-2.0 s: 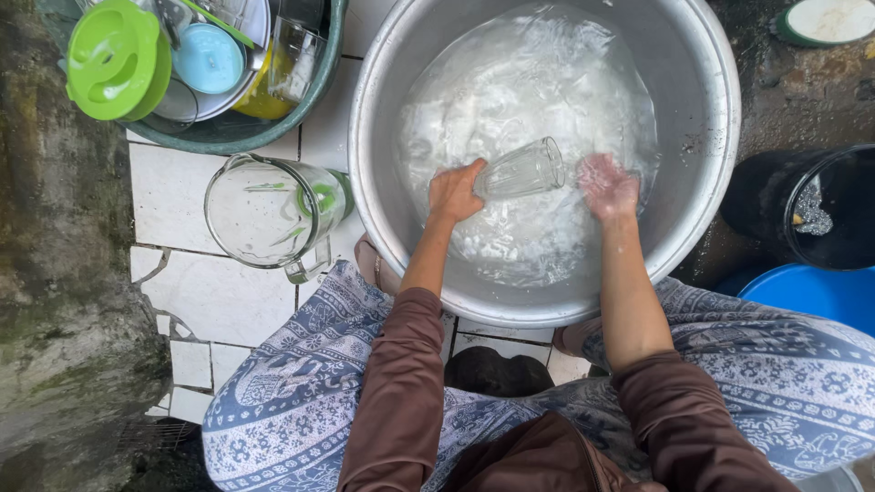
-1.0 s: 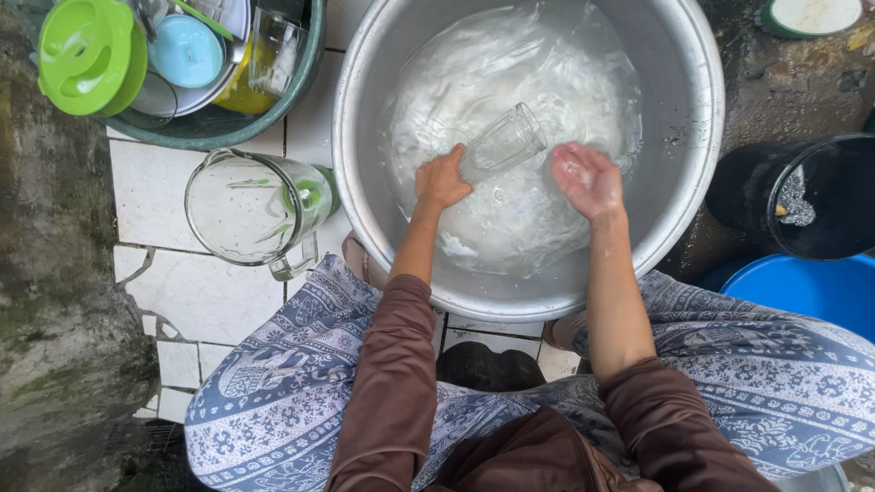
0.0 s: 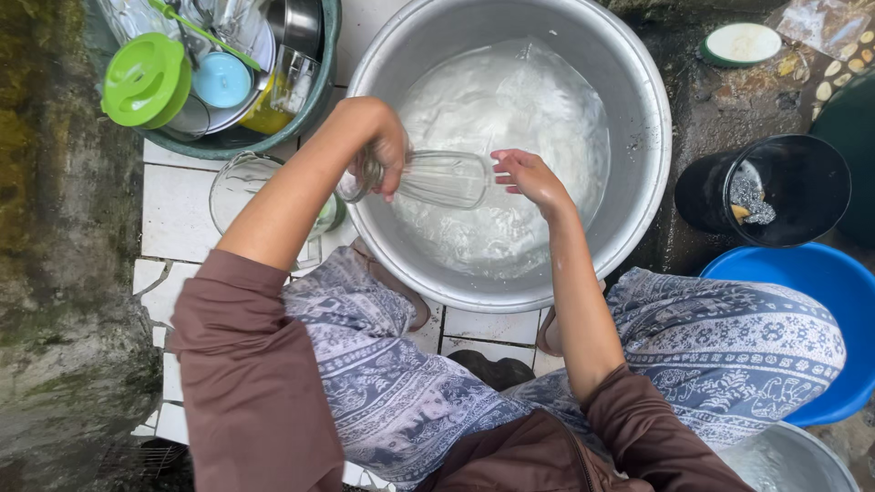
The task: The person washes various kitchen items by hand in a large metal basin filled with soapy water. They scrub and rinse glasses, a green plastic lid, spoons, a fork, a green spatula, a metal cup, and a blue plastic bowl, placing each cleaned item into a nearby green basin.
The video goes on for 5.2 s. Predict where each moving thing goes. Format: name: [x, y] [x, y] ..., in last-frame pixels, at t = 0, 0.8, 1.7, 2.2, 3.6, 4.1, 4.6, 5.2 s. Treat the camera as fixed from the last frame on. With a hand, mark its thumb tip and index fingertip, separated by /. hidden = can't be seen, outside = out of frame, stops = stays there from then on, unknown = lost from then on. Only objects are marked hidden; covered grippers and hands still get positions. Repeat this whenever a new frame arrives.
tall ribbed clear glass: [427, 178] [441, 154] [612, 72] outside hidden hidden hidden hidden
small clear drinking glass: [291, 81] [291, 81] [291, 81] [291, 81] [291, 81] [291, 81] [230, 113] [394, 209]
left hand: [387, 203]/[391, 189] [388, 186]/[407, 154] [567, 87]/[561, 70] outside [369, 89]/[374, 73] [175, 156]/[178, 138] [275, 95]/[275, 95] [403, 219]/[401, 216]
right hand: [503, 159]/[492, 156] [493, 160]/[504, 142] [603, 119]/[603, 44] outside unknown

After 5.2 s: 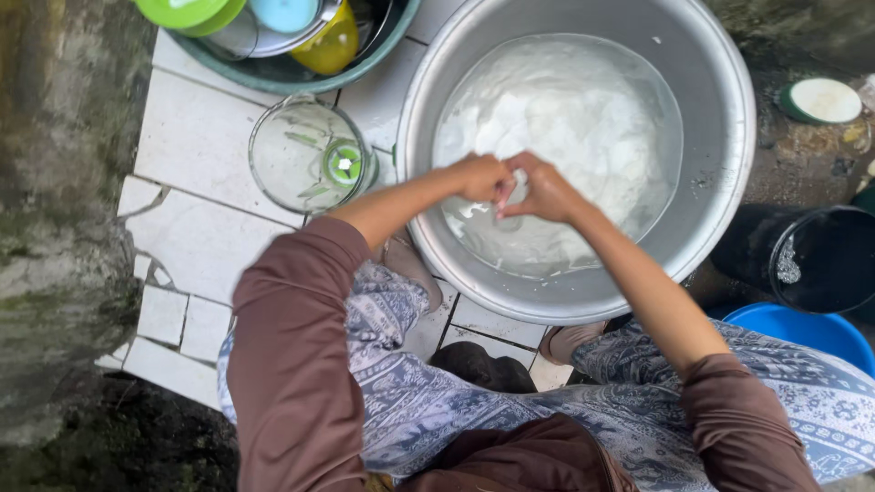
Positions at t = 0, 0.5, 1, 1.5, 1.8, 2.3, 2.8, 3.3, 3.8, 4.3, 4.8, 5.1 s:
small clear drinking glass: [509, 195] [566, 179] [569, 198] [577, 191] [572, 193] [550, 180] [539, 187] [548, 189] [549, 192] [550, 195] [569, 202] [570, 208]
left hand: [499, 205]/[498, 201] [549, 180]/[549, 170] [536, 198]/[546, 199] [567, 175]/[565, 165] [581, 178]/[595, 167] [553, 151]/[577, 151] [520, 174]/[535, 178] [526, 176]/[535, 174] [532, 179]/[537, 174] [528, 174]/[534, 177] [561, 212]/[563, 189] [530, 184]/[534, 188]
right hand: [503, 214]/[507, 172] [555, 201]/[559, 195] [574, 215]/[579, 187] [608, 179]/[582, 184] [601, 172]/[582, 174] [566, 201]/[548, 183] [536, 211]/[543, 194] [537, 205]/[553, 186] [536, 213]/[553, 181] [530, 209]/[565, 183] [589, 185]/[581, 194] [556, 215]/[552, 205]

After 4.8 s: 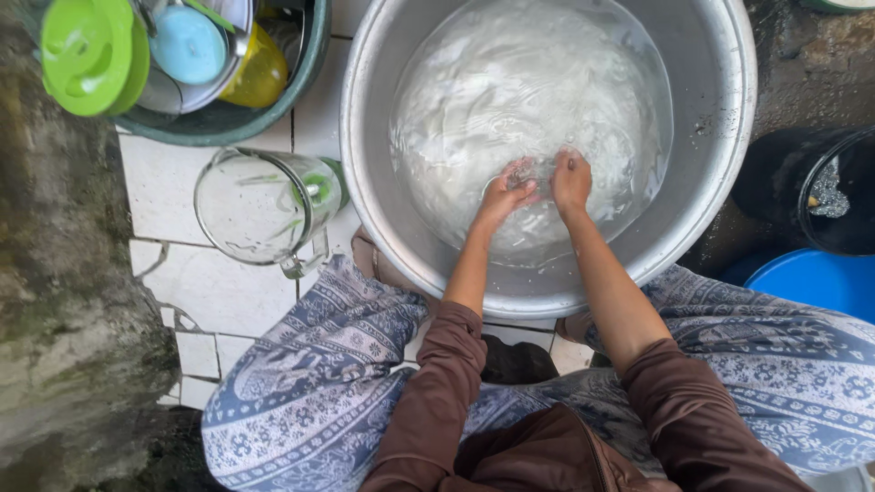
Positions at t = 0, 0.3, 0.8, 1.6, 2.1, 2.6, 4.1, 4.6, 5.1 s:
small clear drinking glass: [536, 178] [533, 187] [508, 172] [532, 91] [489, 117] [512, 120] hidden hidden hidden
green plastic lid: [93, 56] [93, 56] [93, 56] [93, 56] [93, 56] [93, 56] [93, 56] [93, 56] [92, 135]
left hand: [532, 187]/[531, 163] [497, 162]/[504, 165] [487, 155]/[501, 170] [547, 87]/[547, 56] [517, 116]/[489, 103] [538, 121]/[512, 105] [789, 133]/[834, 129] [429, 77]/[444, 53] [157, 149]/[93, 107]
right hand: [559, 153]/[553, 163] [526, 194]/[521, 183] [512, 180]/[505, 172] [561, 135]/[548, 82] [560, 171]/[554, 171] [522, 189]/[552, 127] outside unknown

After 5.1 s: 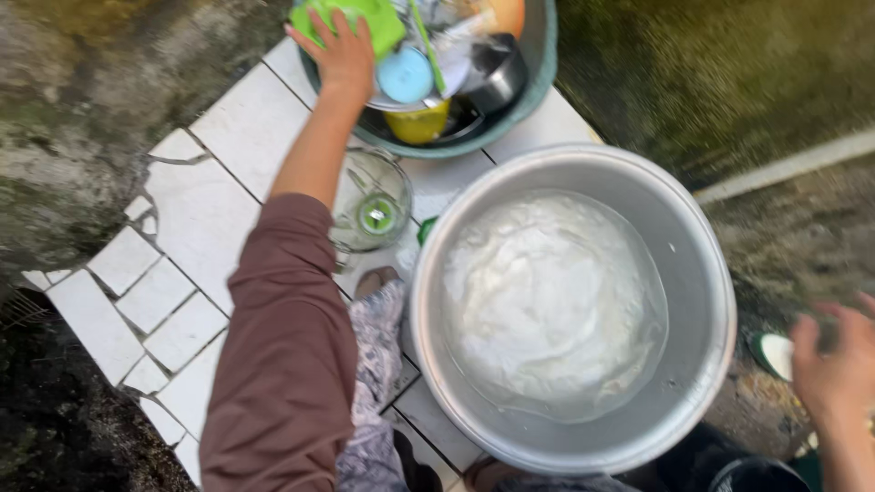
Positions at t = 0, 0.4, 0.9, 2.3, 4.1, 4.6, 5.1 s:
green plastic lid: [347, 25] [358, 4] [544, 239] [555, 270] outside outside hidden
left hand: [362, 67]/[360, 12] [365, 30]/[366, 1] [533, 255]/[534, 230] [527, 269]/[516, 264] [585, 286]/[584, 292] [545, 258]/[541, 261] [529, 243]/[535, 237]

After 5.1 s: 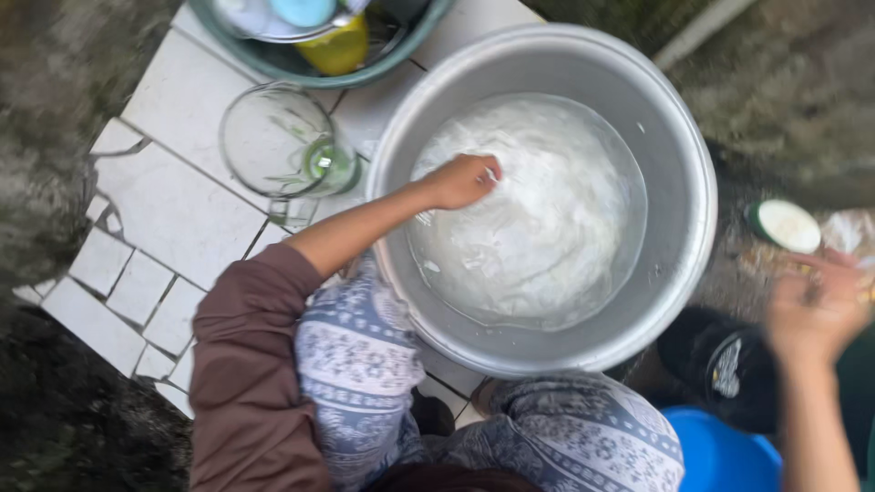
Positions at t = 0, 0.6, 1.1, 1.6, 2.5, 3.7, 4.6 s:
bunch of metal spoons and fork: hidden outside outside outside [442, 3] [545, 247] [548, 258]
thin green spatula: outside outside outside outside outside [548, 284] [542, 302]
left hand: [490, 187]/[496, 179] [443, 172]/[446, 158] [449, 186]/[447, 188] [447, 185]/[446, 186] [460, 176]/[461, 175] [542, 243]/[547, 245] [552, 267]/[558, 257]
right hand: [779, 287]/[790, 275] [395, 88]/[386, 81] outside outside [455, 19]/[456, 14] [538, 271]/[529, 270] [530, 290]/[526, 302]

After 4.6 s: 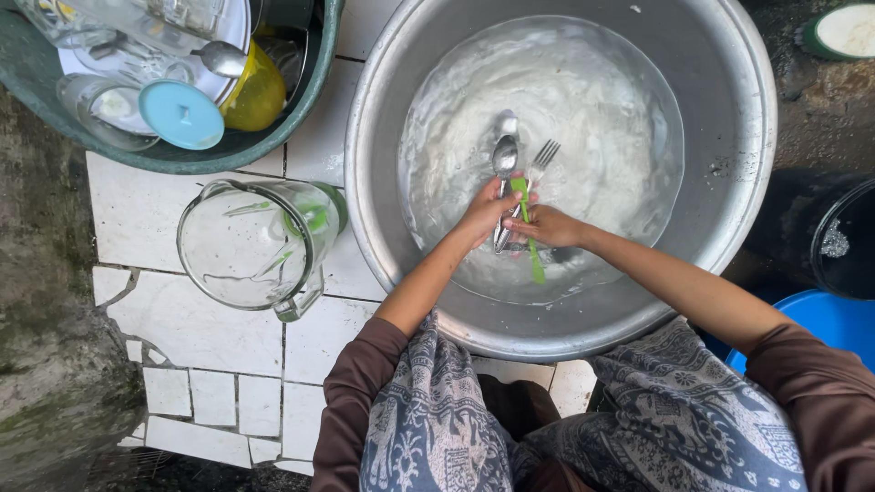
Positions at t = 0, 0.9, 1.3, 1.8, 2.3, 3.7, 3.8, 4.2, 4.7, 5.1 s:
bunch of metal spoons and fork: [511, 184] [521, 169] [523, 172] [528, 175] [521, 184] [524, 194] [524, 191] [504, 185] [518, 190] [542, 201]
thin green spatula: [529, 231] [536, 243] [537, 242] [545, 237] [559, 237] [573, 226] stops
left hand: [518, 193]/[521, 177] [517, 207]/[519, 198] [516, 207]/[515, 202] [517, 208]/[515, 208] [514, 212]/[522, 200] [514, 211]/[519, 197] [515, 207]/[519, 193] [503, 200]/[511, 195] [530, 209]/[529, 195] [530, 225]/[533, 223]
right hand: [509, 226]/[514, 237] [543, 164]/[530, 169] [541, 169]/[537, 179] [552, 170]/[555, 175] [530, 182]/[524, 180] [586, 225]/[598, 183] [568, 230]/[577, 191] [563, 189]/[561, 177] [558, 201]/[556, 178] [550, 188]/[534, 195]

